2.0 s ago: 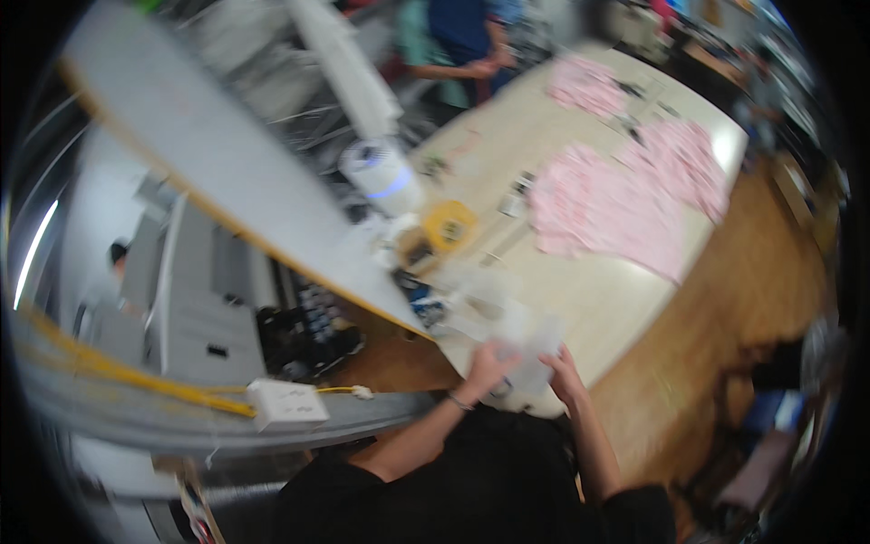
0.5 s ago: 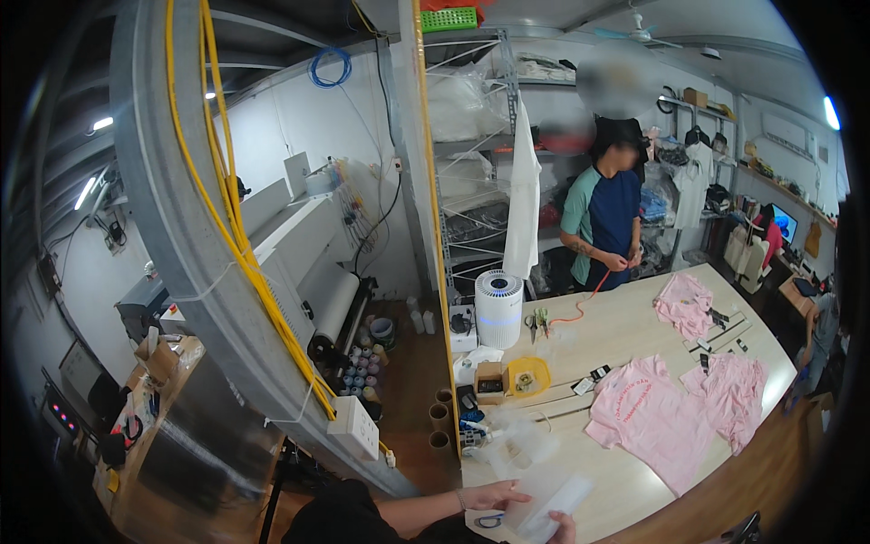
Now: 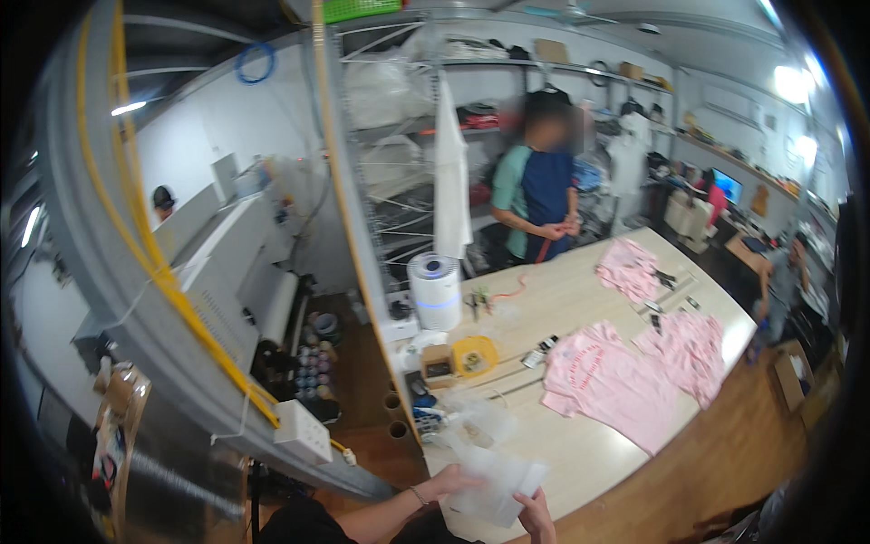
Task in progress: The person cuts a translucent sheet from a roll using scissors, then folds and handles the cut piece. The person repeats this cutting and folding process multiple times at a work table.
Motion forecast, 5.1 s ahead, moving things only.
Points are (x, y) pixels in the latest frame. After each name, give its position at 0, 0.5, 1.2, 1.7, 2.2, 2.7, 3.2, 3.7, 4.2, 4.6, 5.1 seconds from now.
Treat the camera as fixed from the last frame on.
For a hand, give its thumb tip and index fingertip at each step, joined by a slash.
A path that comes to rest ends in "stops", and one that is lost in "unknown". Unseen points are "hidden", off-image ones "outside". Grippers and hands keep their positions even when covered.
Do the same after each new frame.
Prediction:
translucent plastic sheet: (498, 487) (522, 490) (530, 500) (532, 489) (526, 478) (527, 467) (528, 486) stops
left hand: (484, 481)/(487, 479) (508, 482)/(504, 470) (519, 488)/(529, 488) (531, 488)/(537, 478) (521, 474)/(526, 464) (520, 466)/(526, 458) (520, 466)/(533, 472) (515, 456)/(519, 453) (522, 488)/(534, 473) (516, 468)/(525, 479) (509, 453)/(520, 459)
right hand: (516, 494)/(520, 475) (520, 500)/(534, 484) (523, 504)/(537, 497) (521, 499)/(539, 484) (526, 490)/(542, 480) (519, 480)/(547, 472) (538, 484)/(526, 476) (535, 486)/(529, 479) (529, 486)/(539, 478) (527, 488)/(537, 478) (535, 488)/(542, 480)

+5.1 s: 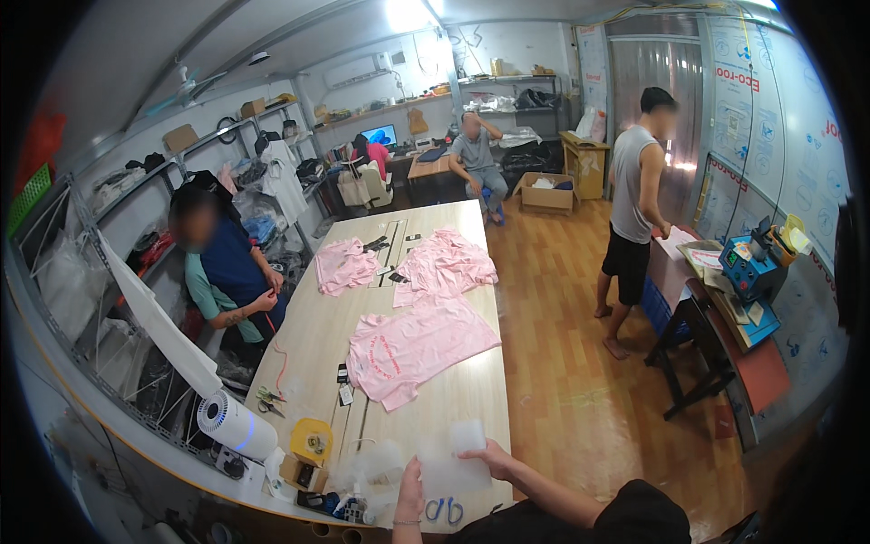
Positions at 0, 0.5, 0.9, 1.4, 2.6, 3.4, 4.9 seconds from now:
translucent plastic sheet: (453, 458) (467, 448) (459, 456) (454, 454) (446, 447) (444, 450) (416, 458)
left hand: (415, 462)/(427, 455) (427, 469)/(430, 461) (445, 471)/(452, 463) (432, 467)/(435, 455) (429, 464)/(442, 455) (422, 465)/(423, 459) (416, 458)/(414, 452)
right hand: (461, 455)/(457, 446) (476, 442)/(462, 442) (473, 447)/(455, 452) (475, 443)/(458, 449) (468, 440)/(451, 450) (473, 439)/(454, 443) (463, 455)/(455, 455)

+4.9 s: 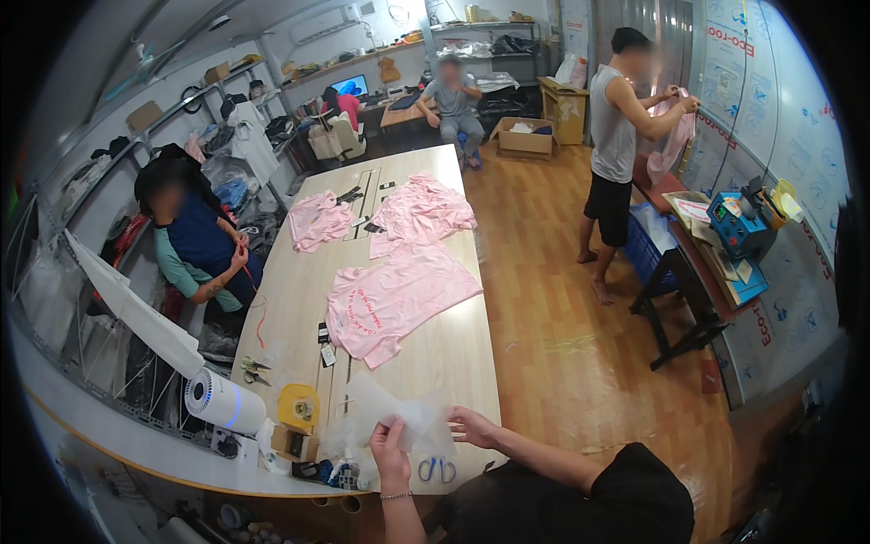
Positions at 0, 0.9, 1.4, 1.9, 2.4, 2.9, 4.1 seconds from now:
translucent plastic sheet: (401, 420) (411, 416) (413, 410) (415, 414) (414, 415) (435, 413) (453, 436)
left hand: (400, 422)/(398, 415) (381, 422)/(378, 418) (374, 422)/(374, 420) (379, 426)/(379, 424) (390, 429)/(390, 428) (409, 451)/(409, 451) (399, 453)/(401, 449)
right hand: (449, 414)/(441, 413) (453, 394)/(450, 390) (461, 385)/(455, 375) (463, 387)/(458, 379) (465, 390)/(462, 384) (482, 395)/(479, 390) (510, 413)/(510, 390)

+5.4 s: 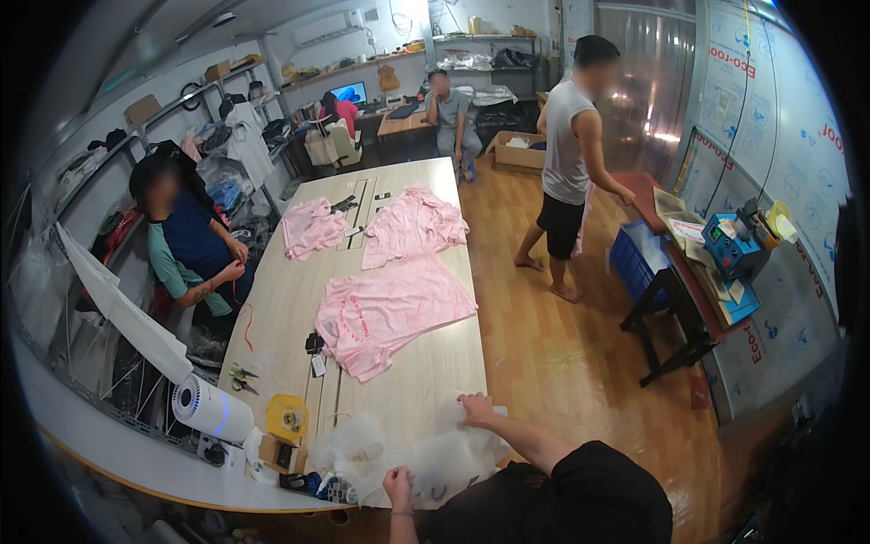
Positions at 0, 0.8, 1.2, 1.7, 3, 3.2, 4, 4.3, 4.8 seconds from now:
translucent plastic sheet: (446, 456) (442, 461) (419, 450) (424, 449) (416, 447) (421, 444) (416, 453) (415, 450) (375, 440)
left hand: (406, 467)/(406, 468) (415, 457)/(416, 450) (400, 447)/(406, 440) (407, 443)/(407, 448) (403, 446)/(407, 442) (410, 448)/(415, 445) (422, 454)/(416, 447) (413, 449)/(408, 446) (356, 441)/(340, 433)
right hand: (464, 422)/(461, 398) (460, 446)/(449, 435) (434, 439)/(421, 426) (434, 439)/(420, 423) (431, 428)/(437, 419) (427, 419)/(427, 419) (432, 442)/(433, 431) (428, 443)/(423, 420) (449, 416)/(455, 398)

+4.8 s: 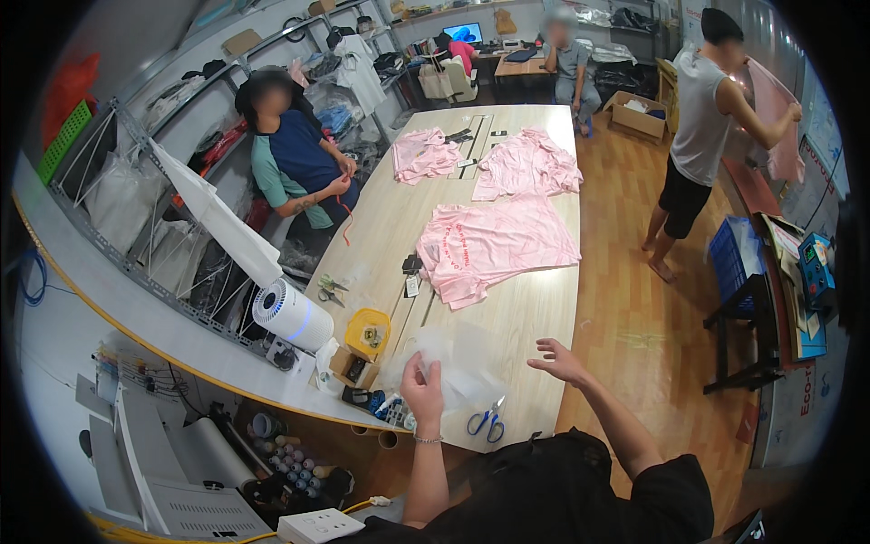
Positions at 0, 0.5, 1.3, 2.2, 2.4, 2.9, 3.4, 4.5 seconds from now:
translucent plastic sheet: (455, 367) (444, 364) (496, 375) (497, 375) (497, 372) (509, 364) (508, 364) (515, 360)
left hand: (436, 363)/(423, 353) (442, 367)/(400, 355) (486, 375)/(470, 353) (476, 377)/(466, 354) (475, 374)/(466, 357) (476, 372)/(472, 363) (476, 375)/(476, 369) (515, 390)/(498, 364)
right hand: (532, 360)/(541, 343) (532, 367)/(539, 361) (524, 383)/(533, 368) (524, 394)/(508, 380) (522, 396)/(505, 376) (545, 363)/(530, 360) (533, 359)/(519, 356) (506, 374)/(502, 366)

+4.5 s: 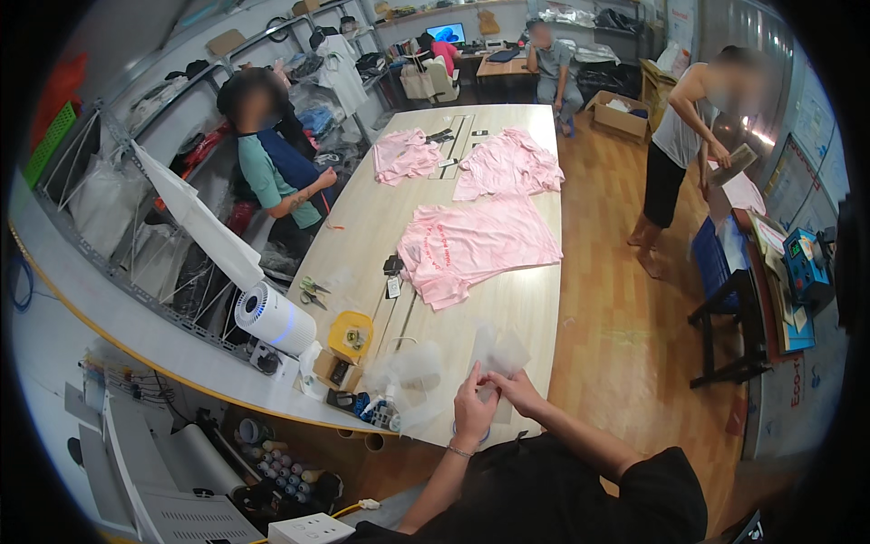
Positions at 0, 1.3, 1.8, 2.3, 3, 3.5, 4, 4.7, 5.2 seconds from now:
translucent plastic sheet: (498, 359) (493, 373) (503, 363) (510, 363) (509, 364) (510, 368) (504, 373) (479, 378) (487, 391)
left hand: (499, 389)/(480, 364) (474, 386)/(473, 376) (488, 383)/(482, 373) (510, 391)/(497, 373) (510, 393)/(498, 374) (509, 399)/(498, 389) (488, 388)/(467, 366) (477, 389)/(474, 381) (478, 385)/(480, 379)
right hand: (490, 374)/(485, 366) (506, 377)/(497, 369) (508, 370)/(501, 360) (508, 369)/(500, 363) (507, 370)/(499, 367) (495, 377)/(491, 381) (496, 379)/(493, 376) (485, 391)/(483, 385) (490, 386)/(487, 376)

